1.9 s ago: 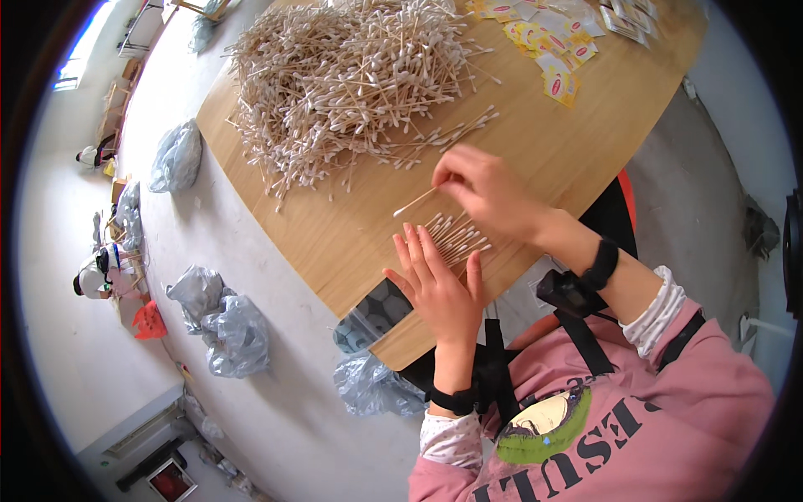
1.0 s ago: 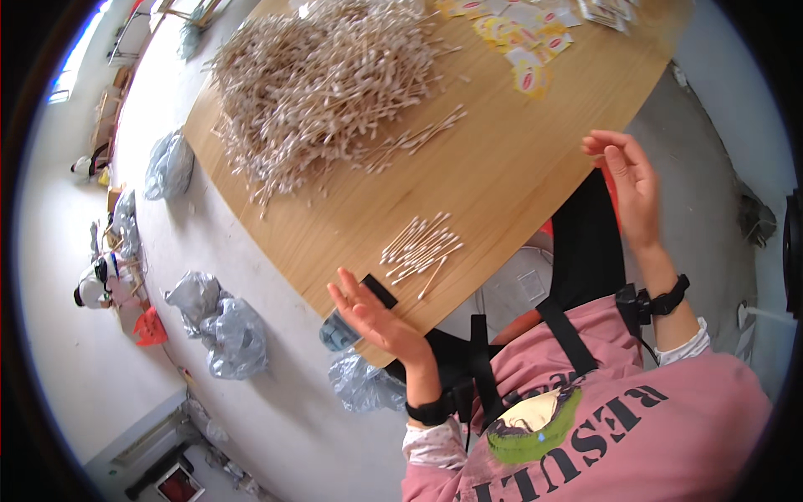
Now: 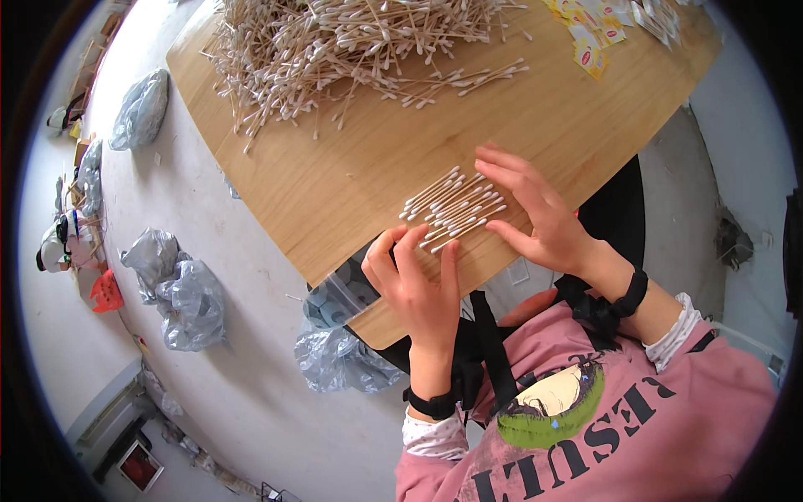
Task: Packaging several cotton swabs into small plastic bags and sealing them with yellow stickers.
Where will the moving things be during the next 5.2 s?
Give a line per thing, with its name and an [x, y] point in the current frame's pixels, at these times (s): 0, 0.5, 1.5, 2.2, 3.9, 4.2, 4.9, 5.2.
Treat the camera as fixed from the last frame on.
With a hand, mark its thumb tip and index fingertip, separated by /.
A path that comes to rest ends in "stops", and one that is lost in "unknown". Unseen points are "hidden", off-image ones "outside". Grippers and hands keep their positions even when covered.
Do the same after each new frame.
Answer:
left hand: [449, 244]/[423, 231] [415, 260]/[365, 232] unknown
right hand: [494, 226]/[480, 165] [470, 220]/[471, 153] [512, 153]/[471, 116] [529, 129]/[480, 101] [505, 201]/[507, 204] [504, 197]/[504, 200] [503, 191]/[497, 195] [494, 177]/[490, 183]

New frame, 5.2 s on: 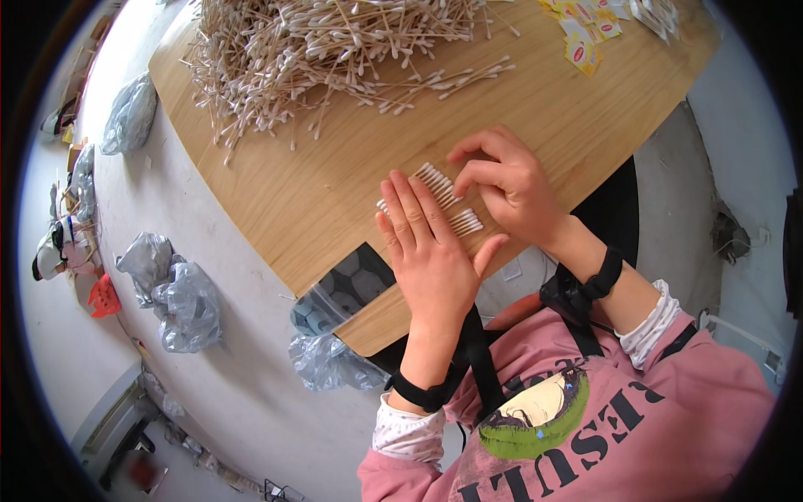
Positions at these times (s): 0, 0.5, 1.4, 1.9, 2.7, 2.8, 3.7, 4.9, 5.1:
bunch of cotton swabs: [440, 206] [440, 205] [447, 211] [451, 215] [437, 235] [437, 235] [426, 242] [403, 247] [362, 257]
few cotton swabs: hidden hidden [425, 178] [421, 177] [427, 136] stops
right hand: [478, 183]/[473, 189] [478, 181]/[469, 186] [465, 167]/[460, 174] [463, 170]/[455, 175] [492, 176]/[471, 152] [491, 184]/[467, 156] [420, 203]/[390, 155] [392, 211]/[366, 165] [354, 226]/[328, 184]

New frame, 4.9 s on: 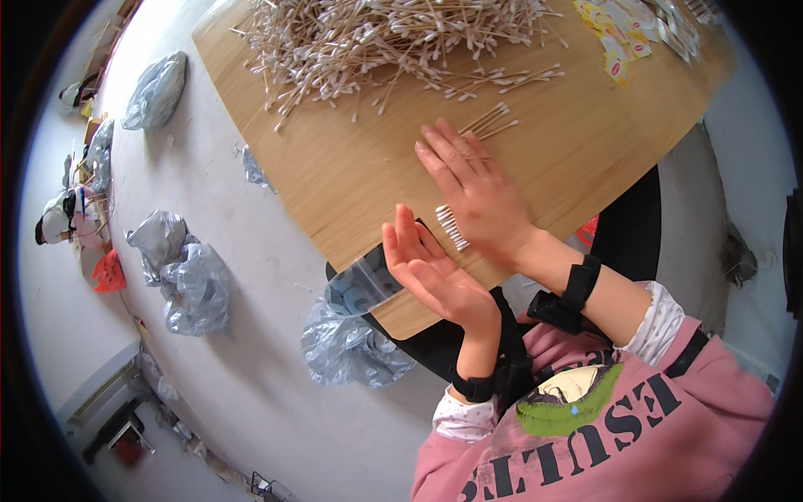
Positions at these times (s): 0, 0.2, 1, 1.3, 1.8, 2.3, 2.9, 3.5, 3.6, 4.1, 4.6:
bunch of cotton swabs: [454, 227] [412, 233] [394, 259] [389, 264] [385, 268] [364, 282] [373, 278] stops
small clear plastic bag: [354, 289] [354, 289] [368, 282] [372, 282] [368, 284] stops
yellow label: hidden hidden hidden hidden hidden hidden [619, 69] [531, 192] [521, 206] [516, 233] [539, 230]
yellow label: hidden hidden hidden hidden hidden hidden hidden [593, 119] [593, 119] [631, 76] hidden
left hand: [399, 268]/[387, 222] [365, 257]/[356, 217] [391, 295]/[359, 255] [389, 297]/[363, 258] [391, 295]/[358, 261] [401, 297]/[356, 254] [432, 295]/[362, 257] [511, 260]/[504, 220] [523, 247]/[520, 208] [512, 273]/[523, 243] [533, 259]/[536, 230]
right hand: [443, 193]/[424, 146] [403, 205]/[384, 160] [382, 225]/[358, 188] [375, 233]/[352, 194] [368, 241]/[347, 200] [360, 250]/[342, 207] [613, 102]/[622, 69] [544, 252]/[547, 190] [538, 263]/[536, 204] [612, 123]/[615, 81] [560, 215]/[551, 189]

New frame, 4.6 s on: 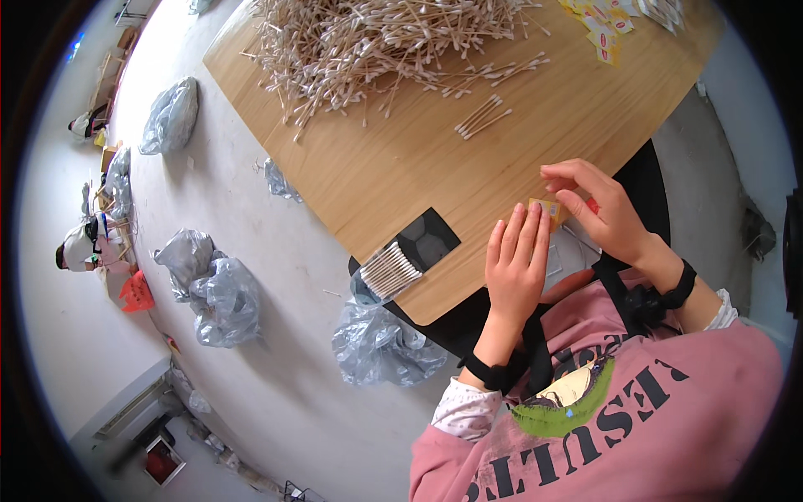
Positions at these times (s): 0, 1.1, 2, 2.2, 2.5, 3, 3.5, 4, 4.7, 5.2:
small clear plastic bag: [381, 277] [381, 277] [393, 269] stops
yellow label: [546, 212] [473, 312] [404, 257] [405, 251] [407, 241] [405, 250] [394, 264] [391, 267] [391, 269] [397, 266]
left hand: [545, 241]/[544, 212] [456, 316]/[451, 314] [355, 248]/[378, 269] stops
right hand: [563, 195]/[550, 171] [466, 298]/[462, 293] [410, 244]/[415, 234] [412, 239]/[417, 229] [416, 231]/[422, 220] [417, 240]/[422, 227] [402, 254]/[406, 245] [402, 256]/[405, 246] [403, 263]/[410, 250] [401, 248]/[393, 210]

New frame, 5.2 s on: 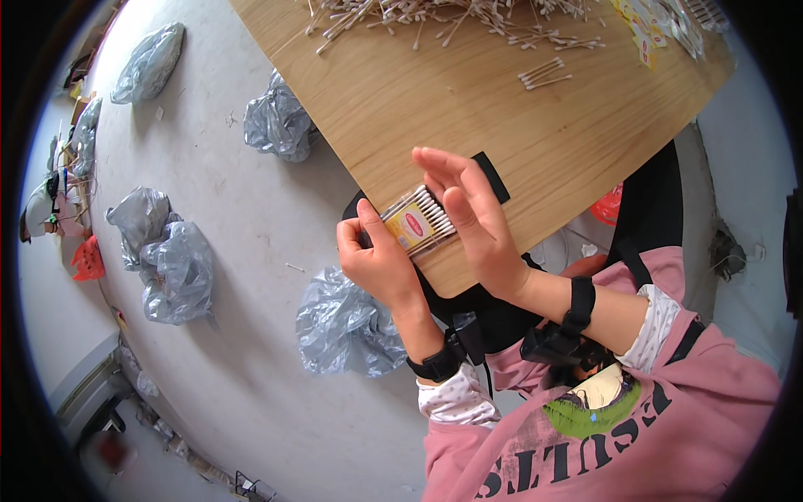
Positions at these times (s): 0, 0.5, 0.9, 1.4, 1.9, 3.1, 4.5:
bunch of cotton swabs: [417, 222] [410, 228] [386, 243] [404, 234] stops
small clear plastic bag: [410, 226] [406, 230] [384, 245] [400, 238] stops
yellow label: [409, 226] [405, 228] [383, 245] [399, 237] stops
few cotton swabs: [545, 74] [545, 74] [526, 87] [539, 67] hidden hidden hidden
bunch of cotton swabs: hidden [561, 41] [561, 41] [546, 44] [572, 90] [546, 123] [555, 137]
left hand: [359, 200]/[376, 235] [360, 201]/[371, 229] [356, 243]/[341, 235] [487, 128]/[479, 78] [512, 96]/[518, 74] [487, 151]/[489, 133] [532, 164]/[534, 146]
right hand: [451, 189]/[426, 151] [457, 175]/[435, 132] [550, 100]/[539, 77] [555, 67]/[547, 46] [587, 106]/[578, 89] [567, 129]/[557, 114] [601, 100]/[600, 94]

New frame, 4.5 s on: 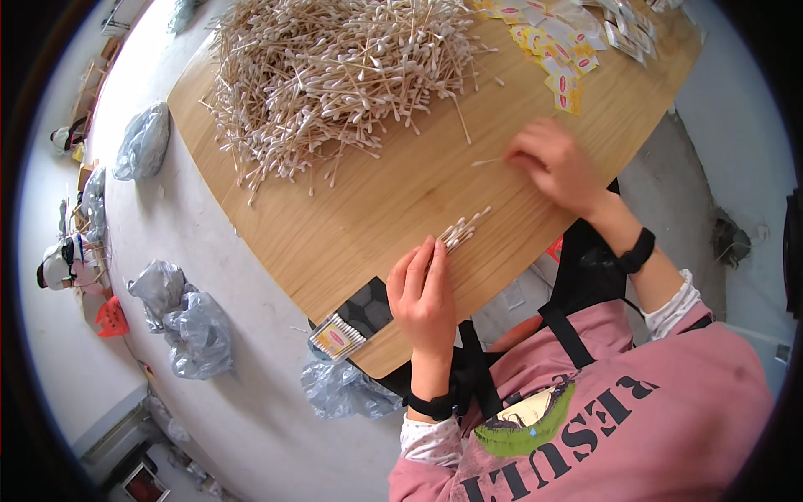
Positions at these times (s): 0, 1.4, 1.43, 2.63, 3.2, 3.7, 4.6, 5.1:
bunch of cotton swabs: [458, 232] [440, 236] [443, 236] [436, 248] [436, 248] [441, 233] [440, 241] [440, 245]
single cotton swab: hidden [465, 206] [468, 203] [476, 314] [625, 211] hidden hidden hidden
left hand: [441, 260]/[439, 246] [455, 259]/[412, 232] [464, 260]/[417, 231] [457, 315]/[447, 300] [467, 347]/[448, 321] [488, 244]/[407, 219] unknown
right hand: [515, 170]/[512, 164] [479, 201]/[475, 196] [487, 198]/[483, 192] [518, 314]/[511, 312] [633, 224]/[632, 220] [575, 221]/[573, 199] [522, 241]/[514, 223] [515, 247]/[507, 232]

